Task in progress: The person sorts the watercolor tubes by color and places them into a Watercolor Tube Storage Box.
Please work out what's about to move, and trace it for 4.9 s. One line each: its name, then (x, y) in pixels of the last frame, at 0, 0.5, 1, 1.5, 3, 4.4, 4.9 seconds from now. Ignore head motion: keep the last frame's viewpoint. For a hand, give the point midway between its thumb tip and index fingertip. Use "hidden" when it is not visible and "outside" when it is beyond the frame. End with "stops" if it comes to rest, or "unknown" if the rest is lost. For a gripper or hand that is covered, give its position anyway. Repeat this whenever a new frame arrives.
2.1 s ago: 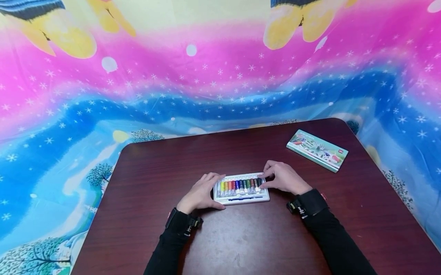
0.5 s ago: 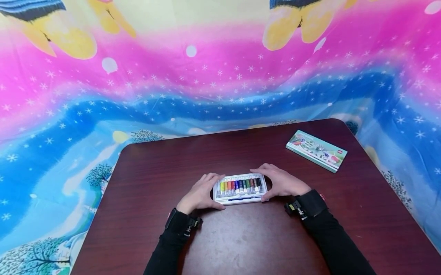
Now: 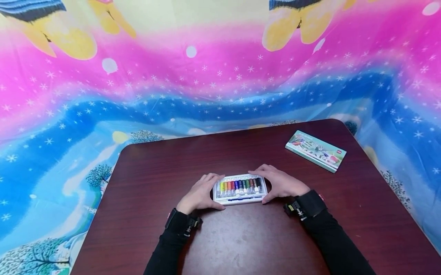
white tray of watercolor tubes: (240, 189) (243, 188) (246, 188) (247, 191) (245, 205) stops
green illustrated box sleeve: (316, 150) (316, 150) (316, 150) (316, 150) (316, 150) (314, 151) (294, 151)
right hand: (256, 187) (261, 185) (264, 184) (260, 192) (260, 210) (321, 153) (303, 154)

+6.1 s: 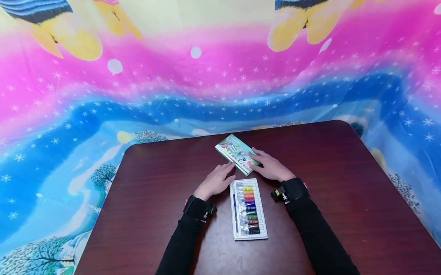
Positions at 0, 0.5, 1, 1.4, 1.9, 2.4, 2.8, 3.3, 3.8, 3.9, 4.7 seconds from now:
white tray of watercolor tubes: (248, 208) (248, 208) (248, 208) (248, 208) (248, 210) (248, 210) (248, 210) (249, 209) (258, 197) (259, 194) (262, 183)
green illustrated box sleeve: (238, 154) (239, 156) (241, 158) (241, 160) (241, 161) (241, 161) (241, 160) (240, 161) (232, 158) (228, 157) (217, 168)
left hand: (235, 169) (232, 167) (231, 167) (233, 171) (234, 178) (234, 179) (234, 179) (233, 178) (232, 183) (230, 181) (227, 171)
right hand: (250, 160) (252, 165) (253, 169) (255, 172) (255, 179) (254, 180) (256, 199) (254, 215) (272, 198) (277, 193) (276, 188)

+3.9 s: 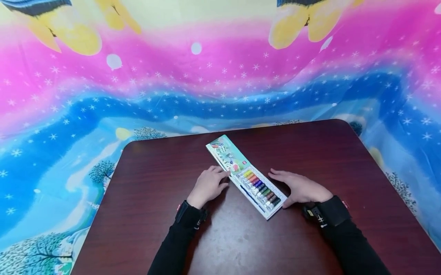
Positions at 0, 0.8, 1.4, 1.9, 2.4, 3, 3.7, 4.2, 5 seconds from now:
white tray of watercolor tubes: (258, 192) (261, 181) (261, 181) (260, 181) (255, 181) (242, 179) (238, 180) (241, 179) hidden
green illustrated box sleeve: (228, 155) (216, 166) (213, 172) stops
left hand: (230, 178) (227, 169) (230, 177) stops
right hand: (276, 190) (275, 186) (277, 185) (275, 185) (272, 184) (256, 181) (239, 177) (234, 176) (229, 175)

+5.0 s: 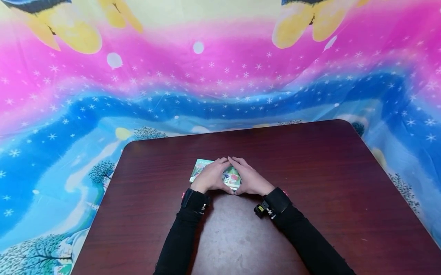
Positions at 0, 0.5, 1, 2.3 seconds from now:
green illustrated box sleeve: (216, 174) (217, 175) (225, 175) (240, 169)
left hand: (235, 177) (235, 178) (216, 176) (220, 171)
right hand: (231, 175) (232, 175) (241, 173) (259, 167)

